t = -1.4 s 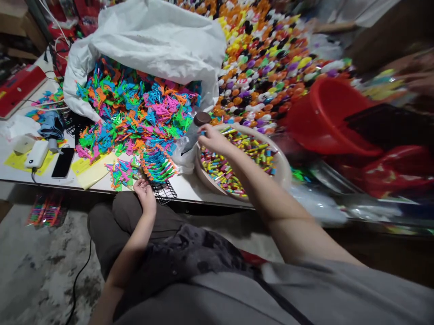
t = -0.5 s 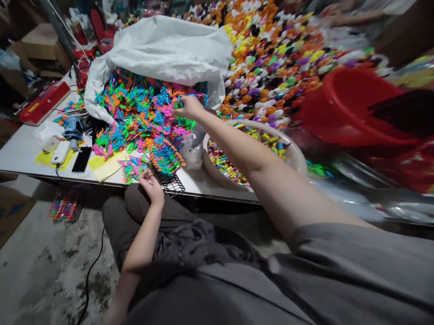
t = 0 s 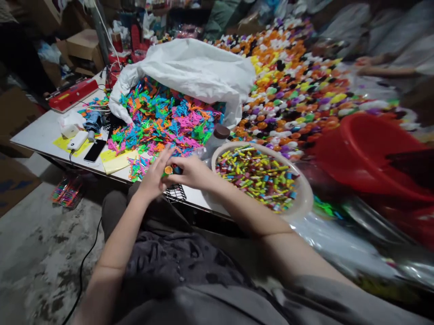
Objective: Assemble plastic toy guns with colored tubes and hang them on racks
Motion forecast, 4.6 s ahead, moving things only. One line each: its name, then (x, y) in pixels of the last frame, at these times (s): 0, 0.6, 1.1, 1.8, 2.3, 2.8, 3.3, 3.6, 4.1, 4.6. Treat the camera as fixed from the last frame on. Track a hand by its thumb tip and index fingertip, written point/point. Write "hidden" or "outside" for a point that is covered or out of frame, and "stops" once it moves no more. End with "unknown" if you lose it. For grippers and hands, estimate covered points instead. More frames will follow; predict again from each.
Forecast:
green toy gun: (165, 173) (148, 190) (144, 200) (146, 213) (148, 217) (117, 206) (132, 201) (139, 200) (147, 199) (148, 201)
blue toy gun: (176, 169) (167, 177) (164, 196) (163, 215) (163, 226) (142, 160) (142, 155) stops
blue-capped tube: hidden hidden (173, 185) (166, 205) (167, 217) hidden hidden hidden hidden hidden
left hand: (176, 178)/(174, 154) (156, 185)/(152, 174) (153, 199)/(149, 191) (157, 213)/(150, 208) (158, 216)/(152, 212) (116, 200)/(115, 198) (133, 201)/(130, 197) (141, 199)/(138, 194) (150, 198)/(145, 194) (151, 200)/(145, 196)
right hand: (165, 177)/(166, 172) (177, 181)/(175, 173) (170, 188)/(170, 188) (166, 207)/(164, 206) (168, 218)/(166, 216) (143, 157)/(146, 154) (141, 167)/(136, 162) (153, 197)/(149, 179) (157, 198)/(158, 193) (157, 198)/(158, 195)

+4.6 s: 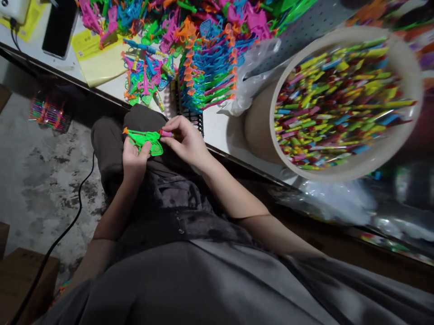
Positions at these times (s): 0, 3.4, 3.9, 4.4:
pink toy gun: hidden outside outside (119, 127)
yellow-capped tube: hidden outside outside (140, 138)
right hand: (159, 138)/(161, 131) outside outside (138, 109)/(122, 105)

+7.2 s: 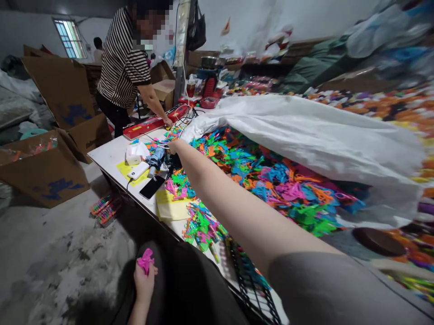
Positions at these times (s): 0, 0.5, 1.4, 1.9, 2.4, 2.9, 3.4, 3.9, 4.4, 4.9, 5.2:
pink toy gun: (145, 261) (148, 262) (144, 254) (141, 249) (146, 249) (153, 256) (194, 259) (193, 272) (189, 274) (189, 275) (186, 277)
yellow-capped tube: hidden hidden (217, 306) outside hidden (207, 292) (224, 264) (222, 284) (217, 278) (210, 277) (207, 282)
right hand: (171, 154)/(166, 145) (155, 153)/(151, 141) outside unknown

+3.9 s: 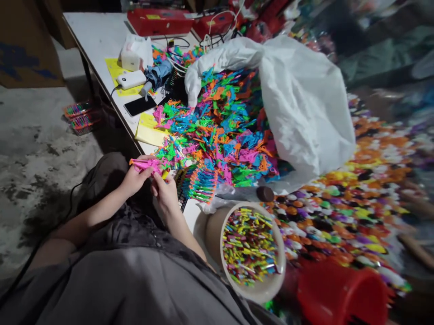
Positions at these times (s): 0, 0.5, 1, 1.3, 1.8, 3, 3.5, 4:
pink toy gun: (146, 165) (143, 165) (143, 167) (140, 168) (146, 167) (142, 161) (137, 164) (142, 168)
yellow-capped tube: (164, 175) (162, 174) (157, 173) (154, 176) (163, 176) (158, 174) (152, 174) hidden
left hand: (155, 167)/(153, 159) (151, 165)/(146, 161) (150, 167)/(144, 163) (147, 168)/(143, 165) (155, 170)/(149, 166) (149, 168)/(145, 162) (145, 167)/(141, 162) (150, 171)/(145, 164)
right hand: (155, 171)/(156, 179) (157, 176)/(155, 168) (155, 175)/(152, 164) (152, 180)/(147, 168) (160, 173)/(154, 166) (150, 168)/(148, 168) (145, 168)/(141, 169) (149, 171)/(146, 175)

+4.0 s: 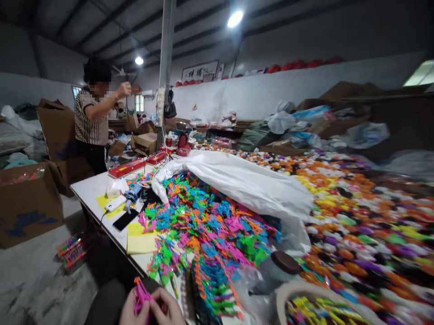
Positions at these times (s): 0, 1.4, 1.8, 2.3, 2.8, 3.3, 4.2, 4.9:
pink toy gun: (142, 296) (170, 221) hidden hidden hidden hidden hidden hidden
blue and green toy guns: hidden hidden hidden (196, 194) (187, 206) (143, 319) outside (146, 323)
left hand: (150, 298)/(145, 288) (120, 306)/(127, 301) (113, 292)/(118, 291) (119, 267)/(119, 265) (125, 271)/(125, 261) (138, 323)/(140, 319) outside/(149, 323) (150, 320)/(146, 311)
right hand: (149, 298)/(149, 306) (173, 224)/(175, 223) (187, 219)/(184, 216) (196, 196)/(194, 193) (190, 203)/(189, 201) outside/(171, 320) outside outside

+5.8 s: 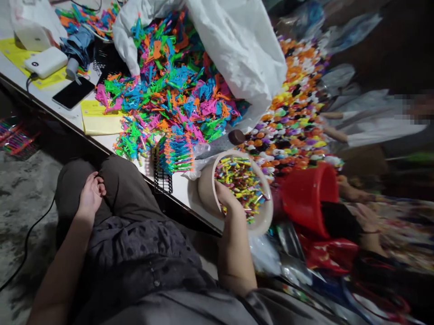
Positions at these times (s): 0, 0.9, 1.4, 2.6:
pink and blue toy guns: hidden (195, 116) (210, 97) (120, 203)
pink and blue capped tubes: hidden hidden (224, 104) (137, 196)
left hand: (94, 177)/(97, 174) (93, 179)/(94, 175) (99, 181)/(103, 177) (121, 199)/(120, 197)
right hand: (209, 192)/(204, 185) (191, 133)/(191, 122) (208, 111)/(205, 104) (133, 199)/(131, 195)

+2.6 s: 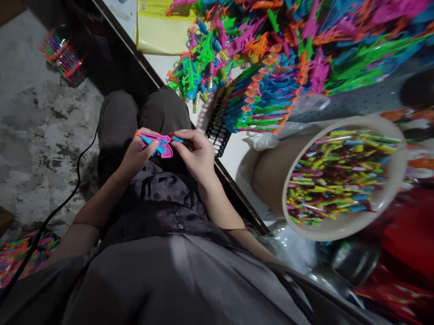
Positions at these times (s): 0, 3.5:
right hand: (173, 143)/(172, 137) (298, 14)/outside

